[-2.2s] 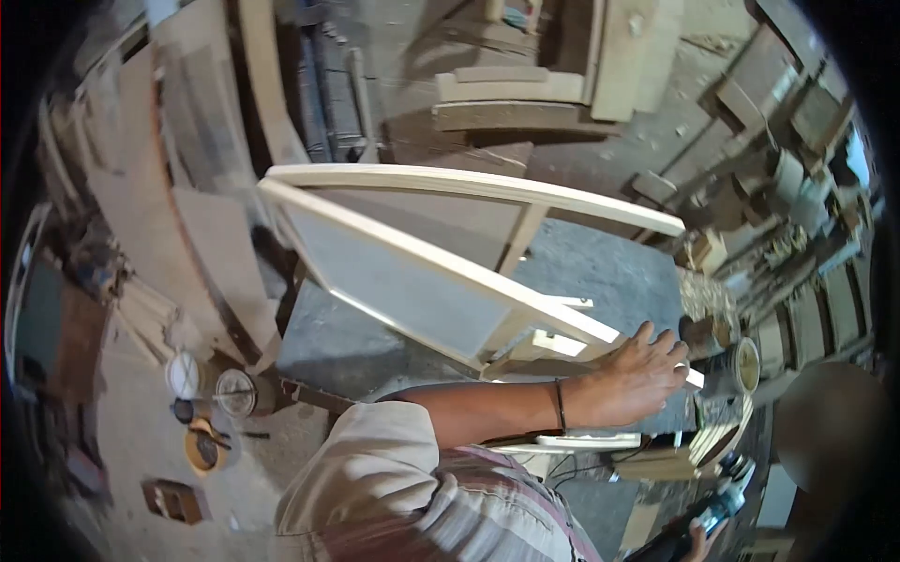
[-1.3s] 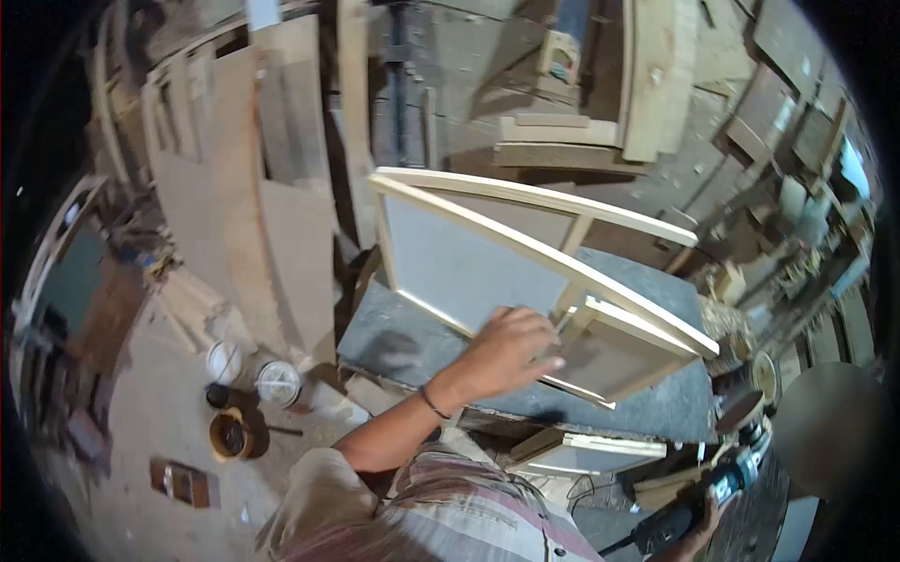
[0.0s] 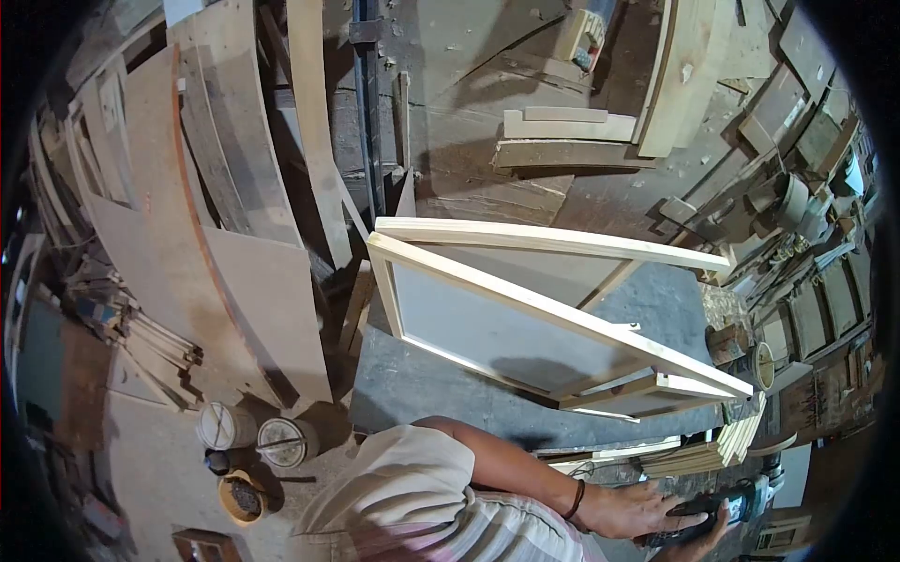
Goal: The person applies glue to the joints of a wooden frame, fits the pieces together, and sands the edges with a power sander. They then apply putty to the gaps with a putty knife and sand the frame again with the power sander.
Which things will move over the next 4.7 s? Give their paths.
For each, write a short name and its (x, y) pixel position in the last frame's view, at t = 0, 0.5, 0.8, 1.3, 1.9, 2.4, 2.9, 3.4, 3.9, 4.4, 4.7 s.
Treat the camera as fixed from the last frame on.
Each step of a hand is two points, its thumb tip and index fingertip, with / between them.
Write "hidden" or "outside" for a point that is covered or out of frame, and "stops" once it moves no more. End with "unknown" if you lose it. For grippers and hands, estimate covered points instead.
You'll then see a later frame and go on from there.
teal power sander with round pink disc: (728, 506) (745, 520) (764, 526) (763, 462) (706, 379) stops
green-handled putty knife: hidden hidden (727, 405) (727, 405) (727, 405) (727, 405) (779, 377) (765, 369) (753, 367) (793, 380) (783, 376)
V-shaped wooden frame with panels: (541, 312) (541, 312) (541, 312) (541, 312) (541, 312) (541, 312) (541, 312) (541, 312) (541, 312) (541, 312) (575, 338)
left hand: (643, 531)/(701, 513) (691, 555)/(692, 530) outside/(714, 549) (713, 494)/(730, 464) (686, 478)/(675, 463) (606, 507)/(588, 502) (579, 506)/(561, 501) (569, 537)/(559, 538) (595, 527)/(578, 526) (558, 425)/(537, 413) (546, 297)/(554, 285)
right hand: (729, 504)/(729, 492) (735, 527)/(742, 508) (751, 537)/(754, 514) (742, 462)/(744, 457) (698, 403)/(700, 391) (724, 414)/(732, 406) (773, 391)/(777, 383) (763, 365)/(765, 362) (753, 364)/(754, 360) (790, 387)/(791, 376) (775, 390)/(785, 369)

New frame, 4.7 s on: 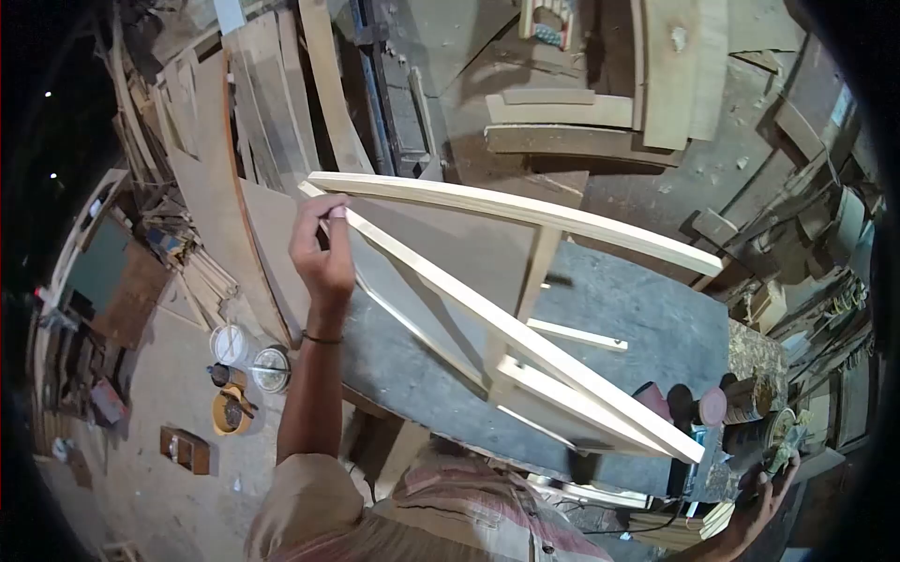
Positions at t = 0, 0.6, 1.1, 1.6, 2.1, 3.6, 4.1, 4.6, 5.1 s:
green-handled putty knife: (778, 452) (675, 339) hidden hidden hidden (730, 505) (736, 534) (729, 537) (728, 521)
V-shaped wooden frame with panels: (478, 309) (392, 225) (383, 223) (391, 227) (393, 233) (504, 311) (520, 323) (530, 328) (532, 329)
left hand: (334, 210)/(342, 201) (388, 188)/(394, 175) (447, 228)/(461, 201) (443, 235)/(461, 209) (443, 234)/(454, 209) (457, 220)/(458, 197) (469, 238)/(471, 228) (518, 398)/(547, 341) (539, 378)/(542, 337)
right hand: (764, 471)/(789, 443) (709, 358)/(717, 326) (664, 303)/(665, 296) (639, 321)/(644, 289) (638, 319)/(637, 292) (744, 505)/(761, 482) (738, 533)/(753, 511) (733, 535)/(746, 516) (730, 522)/(741, 503)

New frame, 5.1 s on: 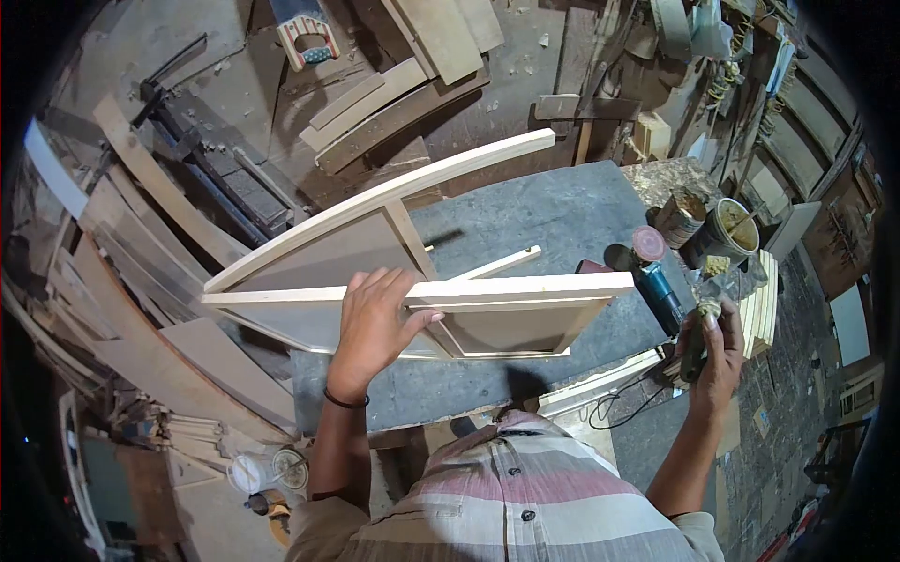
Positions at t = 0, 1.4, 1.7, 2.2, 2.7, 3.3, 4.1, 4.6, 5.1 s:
green-handled putty knife: (703, 316) (701, 323) (703, 322) (697, 308) (757, 258) (759, 220) (730, 232) hidden hidden
V-shaped wooden frame with panels: (415, 285) (422, 280) (420, 280) (413, 280) (440, 274) (442, 285) (435, 299) stops
left hand: (439, 316)/(419, 285) (439, 318)/(420, 287) (442, 316)/(418, 288) (439, 314)/(419, 288) (429, 281)/(423, 277) (410, 232)/(402, 275) (422, 237)/(402, 279) (425, 243)/(401, 278) (418, 246)/(395, 279)
right hand: (711, 315)/(712, 294) (707, 319)/(706, 301) (707, 320)/(707, 299) (707, 312)/(701, 281) (757, 276)/(760, 249) (764, 212)/(763, 201) (727, 231)/(729, 220) (666, 349)/(660, 347) (665, 374)/(660, 370)

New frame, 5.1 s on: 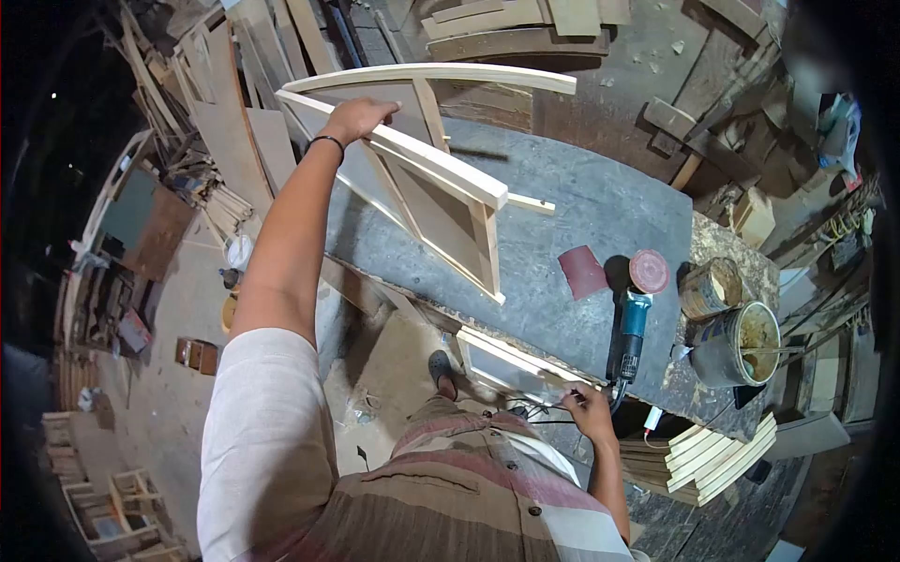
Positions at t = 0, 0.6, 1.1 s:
left hand: (401, 106)/(380, 125) (399, 105)/(387, 121) (393, 99)/(393, 108)
right hand: (563, 398)/(563, 391) (532, 396)/(534, 390) (485, 257)/(503, 220)

